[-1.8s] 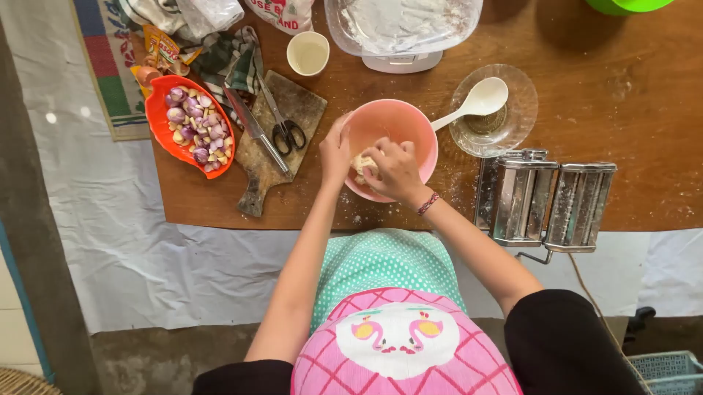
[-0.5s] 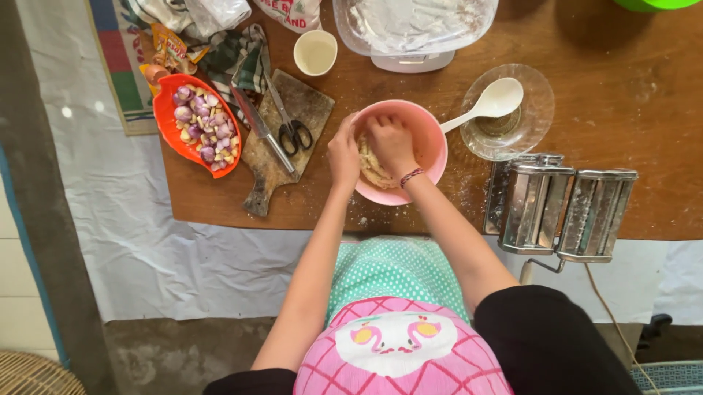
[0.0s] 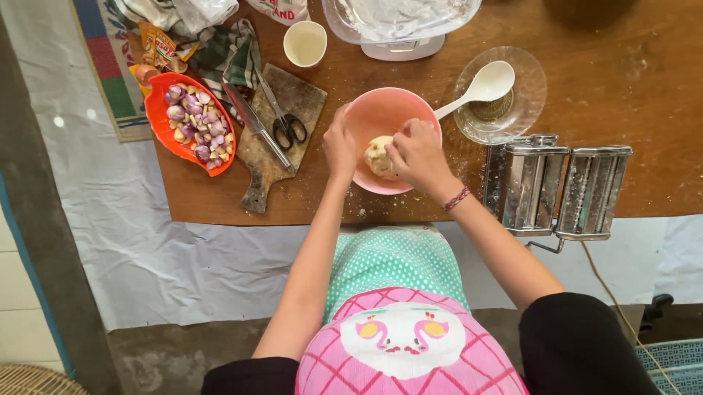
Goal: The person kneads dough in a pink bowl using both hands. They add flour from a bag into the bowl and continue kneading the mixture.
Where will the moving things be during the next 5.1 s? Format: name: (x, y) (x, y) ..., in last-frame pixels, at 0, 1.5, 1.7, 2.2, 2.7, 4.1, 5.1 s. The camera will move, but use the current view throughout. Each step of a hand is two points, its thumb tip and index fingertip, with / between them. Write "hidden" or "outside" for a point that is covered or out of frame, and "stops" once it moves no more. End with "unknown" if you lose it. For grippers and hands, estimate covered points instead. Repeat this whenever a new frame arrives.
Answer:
ball of dough: (383, 156) (393, 146) (381, 151) (371, 153) (375, 139) (398, 146) (391, 140)
right hand: (386, 146)/(399, 149) (392, 131)/(391, 102) (372, 170)/(391, 150) (349, 149)/(356, 136) (365, 104)/(371, 118) (357, 167)/(370, 146) (352, 146)/(353, 132)

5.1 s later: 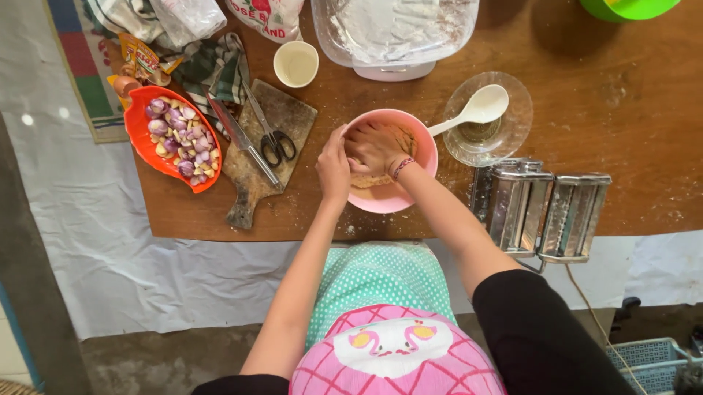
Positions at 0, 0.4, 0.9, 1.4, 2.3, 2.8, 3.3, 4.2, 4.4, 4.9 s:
ball of dough: (382, 157) (384, 161) (371, 161) (377, 176) (353, 166) (358, 152) (365, 154) (364, 169) (359, 166) (368, 159)
left hand: (341, 140)/(346, 127) (340, 139)/(350, 126) (340, 141)/(349, 126) (343, 148)/(352, 136) (330, 185)/(329, 165) (340, 181)/(332, 158) (340, 173)/(332, 150) stops
right hand: (343, 162)/(343, 147) (351, 156)/(362, 141) (370, 181)/(384, 150) (355, 169)/(378, 167) (337, 190)/(350, 150) (338, 152)/(352, 137) (367, 147)/(367, 123) (350, 165)/(365, 147) (347, 183)/(351, 149) (359, 136)/(368, 135)

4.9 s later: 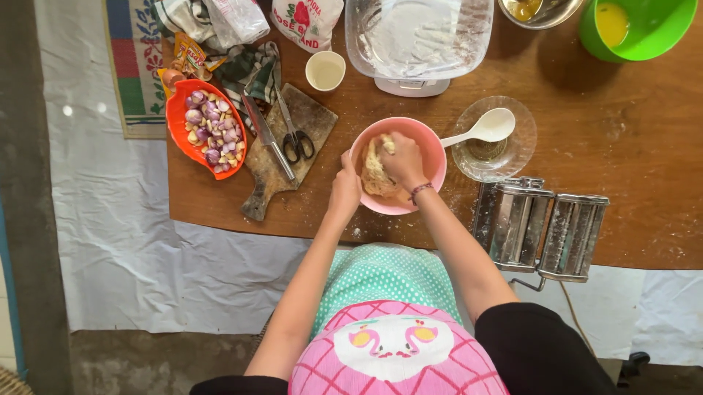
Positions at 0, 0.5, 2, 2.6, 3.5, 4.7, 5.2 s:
ball of dough: (381, 167) (397, 161) (381, 175) (378, 180) (381, 174) (386, 187) (386, 187)
white tapioca flour bag with red rose logo: (304, 18) (304, 18) (304, 18) (306, 8) (335, 100) (355, 147) (353, 153)
left hand: (355, 176)/(349, 155) (356, 176)/(351, 154) (281, 41)/(275, 30) outside (342, 78)/(331, 85) (357, 145)/(361, 138) (365, 175)/(359, 144)
right hand: (375, 145)/(383, 145) (403, 184)/(391, 158) (382, 171)/(391, 152) (383, 169)/(387, 166) (400, 162)/(394, 156) (383, 185)/(382, 166) (373, 187)/(370, 161)

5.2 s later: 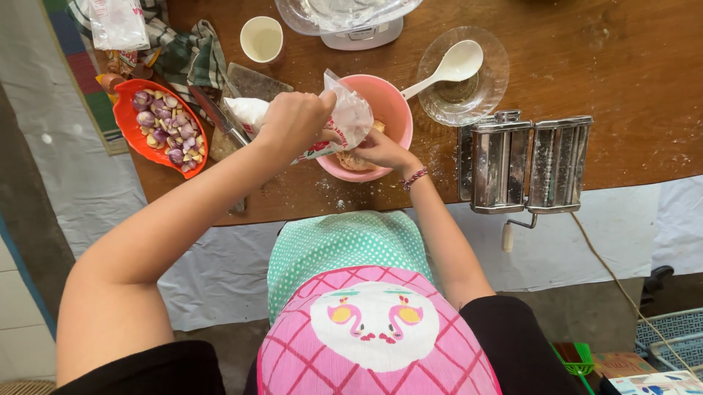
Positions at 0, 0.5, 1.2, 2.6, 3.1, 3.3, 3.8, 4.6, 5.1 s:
ball of dough: (358, 151) (358, 151) (358, 151) (358, 151) (349, 139) (350, 138) (354, 149) (359, 159) (351, 135)
white tapioca flour bag with red rose logo: (311, 122) (309, 124) (307, 123) (299, 129) (284, 114) (279, 111) (319, 122) (331, 133) (209, 21)
left hand: (332, 144)/(317, 112) (328, 146)/(314, 113) (322, 143)/(313, 113) (300, 128)/(280, 125) (262, 109)/(265, 117) (252, 118)/(250, 106) (279, 127)/(289, 106) (292, 136)/(293, 121) (137, 24)/(136, 24)
right hand: (346, 154)/(336, 127) (346, 153)/(335, 128) (343, 154)/(336, 131) (359, 139)/(363, 137) (356, 123)/(355, 125) (354, 119)/(352, 123) (356, 118)/(359, 123) (356, 123)/(358, 130) (361, 129)/(368, 139)

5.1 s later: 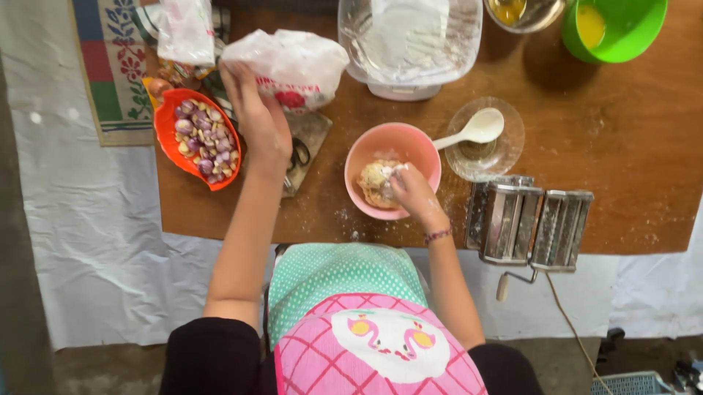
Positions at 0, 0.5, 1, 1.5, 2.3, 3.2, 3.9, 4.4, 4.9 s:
pink mixing bowl: (393, 171) (393, 171) (393, 171) (393, 171) (396, 187) (398, 174) stops
ball of dough: (381, 182) (382, 184) (378, 186) (378, 179) (380, 188) (386, 174) (378, 177) (381, 168) (393, 173)
white tapioca flour bag with red rose logo: (289, 70) (295, 3) (294, 35) (299, 26) (310, 44) stops
left hand: (234, 67)/(218, 59) outside (251, 8)/(241, 10) (266, 9)/(258, 7) (355, 166)/(359, 155) (356, 162)/(360, 146) (355, 164)/(361, 142) stops
right hand: (391, 178)/(396, 188) (396, 176)/(398, 188) (372, 202)/(387, 173) (379, 181)/(383, 161) (376, 191)/(385, 179) (392, 175)/(398, 163) (356, 192)/(368, 156) (382, 151)/(384, 152) (385, 186)/(399, 166)

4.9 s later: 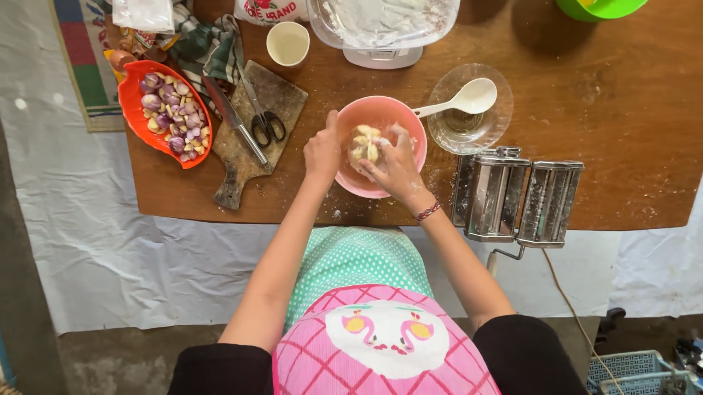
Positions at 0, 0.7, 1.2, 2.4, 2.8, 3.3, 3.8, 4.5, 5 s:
ball of dough: (368, 148) (355, 154) (376, 143) (358, 157) (371, 145) (361, 170) (384, 163) (369, 159) (377, 163)
right hand: (360, 162)/(375, 141) (345, 152)/(351, 132) (377, 152)/(381, 118) (339, 135)/(354, 130) (369, 134)/(379, 123) (361, 189)/(363, 170) (339, 166)/(351, 156) (359, 123)/(366, 131) (350, 167)/(357, 137)

